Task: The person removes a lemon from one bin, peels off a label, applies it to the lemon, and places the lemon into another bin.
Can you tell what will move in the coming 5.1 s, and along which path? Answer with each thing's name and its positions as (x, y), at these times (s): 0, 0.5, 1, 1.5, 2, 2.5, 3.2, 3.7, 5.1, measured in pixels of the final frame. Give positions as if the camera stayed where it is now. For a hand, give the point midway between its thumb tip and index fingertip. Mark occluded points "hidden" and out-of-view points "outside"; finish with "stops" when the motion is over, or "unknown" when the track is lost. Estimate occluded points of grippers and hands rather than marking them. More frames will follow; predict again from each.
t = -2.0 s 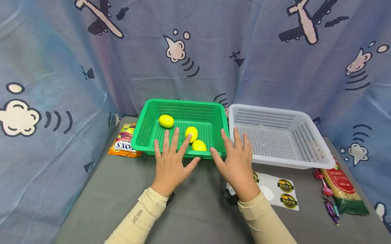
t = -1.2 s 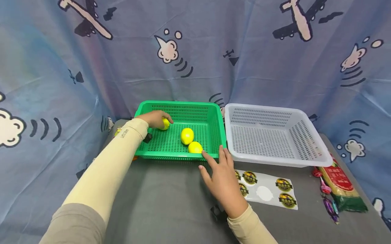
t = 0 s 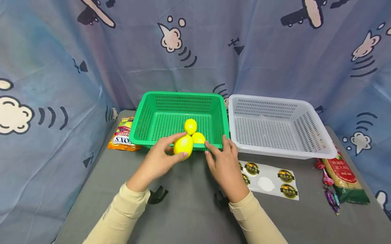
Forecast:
yellow lemon: (183, 146) (187, 170) (191, 168) (191, 168) (191, 168) (191, 168) (191, 168) (193, 168) (204, 168)
round black and gold sticker: (237, 166) (237, 166) (237, 166) (237, 166) (233, 170) (235, 174) (259, 168) (252, 173) (213, 171)
round black and gold sticker: (245, 180) (245, 180) (245, 180) (245, 180) (242, 185) (242, 190) stops
left hand: (194, 143) (197, 167) (231, 170) (245, 165) (240, 168) (241, 173) (242, 172) (209, 162) (212, 164)
right hand: (213, 148) (213, 147) (249, 158) (253, 170) (253, 172) (251, 176) (274, 174) (268, 177) (227, 172)

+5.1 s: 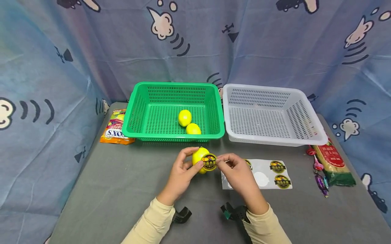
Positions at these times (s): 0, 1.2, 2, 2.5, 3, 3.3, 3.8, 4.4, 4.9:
yellow lemon: (201, 160) (202, 161) (207, 165) (196, 167) (190, 161) (193, 159) (217, 144) (257, 112) (266, 123)
round black and gold sticker: (209, 162) (202, 160) (206, 165) (194, 163) (189, 159) (190, 158) (213, 144) (252, 112) hidden
left hand: (208, 156) (199, 153) (202, 155) (201, 154) (199, 154) (201, 152) (226, 146) (265, 108) (265, 116)
right hand: (223, 162) (231, 151) (208, 160) (205, 165) (205, 170) (244, 139) (258, 135) stops

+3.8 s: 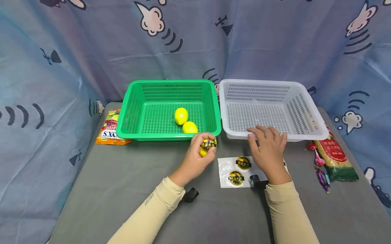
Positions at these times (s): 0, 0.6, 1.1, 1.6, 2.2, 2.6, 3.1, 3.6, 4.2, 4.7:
yellow lemon: (207, 146) (251, 110) (259, 122) stops
yellow lemon: (181, 116) (181, 116) (181, 116) (181, 116) (181, 116) (181, 116) (184, 108) (183, 155) (188, 165) (185, 163)
round black and gold sticker: (208, 144) (249, 108) hidden hidden (265, 119) stops
left hand: (222, 144) (262, 103) (262, 112) (217, 148) (188, 123) (192, 104) (197, 106) (194, 150) (201, 161) (234, 172)
right hand: (256, 132) (256, 133) (256, 133) (251, 126) (203, 133) (203, 134) (203, 134) (203, 133) (214, 132) (255, 168)

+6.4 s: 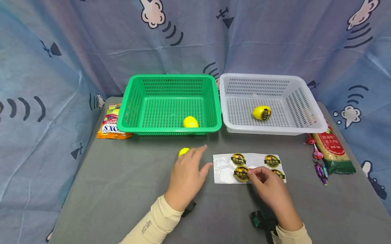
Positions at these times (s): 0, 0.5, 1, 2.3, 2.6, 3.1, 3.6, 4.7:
yellow lemon: (185, 155) (190, 159) (202, 160) (203, 167) (199, 162) (199, 161) (197, 157) (202, 158)
round black and gold sticker: (241, 174) (227, 164) (212, 164) (205, 168) (203, 162) (201, 160) (199, 155) (203, 156)
left hand: (216, 156) (202, 157) (215, 160) (203, 153) (201, 151) (202, 152) (199, 146) (208, 151)
right hand: (255, 173) (239, 165) (225, 164) (206, 155) (213, 152) (203, 153) (209, 154) (209, 151)

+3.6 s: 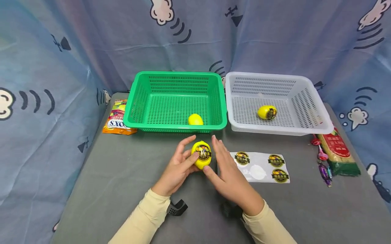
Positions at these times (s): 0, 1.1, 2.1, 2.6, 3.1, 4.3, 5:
yellow lemon: (202, 155) (207, 156) (195, 149) (198, 147) (244, 114) (259, 118) (259, 118)
round black and gold sticker: (203, 152) (207, 155) (194, 146) (198, 144) (247, 109) hidden hidden
left hand: (203, 145) (213, 149) (201, 143) (204, 140) (254, 107) (242, 136) (186, 117)
right hand: (213, 152) (214, 149) (225, 148) (273, 124) (273, 125) (274, 125) (209, 127)

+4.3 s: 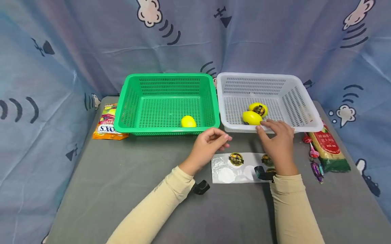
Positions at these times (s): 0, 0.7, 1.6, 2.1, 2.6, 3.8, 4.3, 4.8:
yellow lemon: (188, 122) (188, 122) (190, 123) (193, 99) (187, 160) hidden (182, 163) (182, 163)
white sticker backing sheet: (247, 167) (247, 167) (247, 167) (247, 167) (247, 167) (247, 167) (244, 166) (234, 170)
round black and gold sticker: (236, 159) (236, 159) (236, 159) (236, 159) (236, 159) (236, 159) (233, 158) (225, 162)
left hand: (235, 137) (178, 120) (201, 122) (206, 99) (199, 156) (214, 157) (238, 162) (234, 163)
right hand: (266, 125) (201, 129) (202, 129) (202, 129) (202, 129) (249, 152) (251, 161) (245, 164)

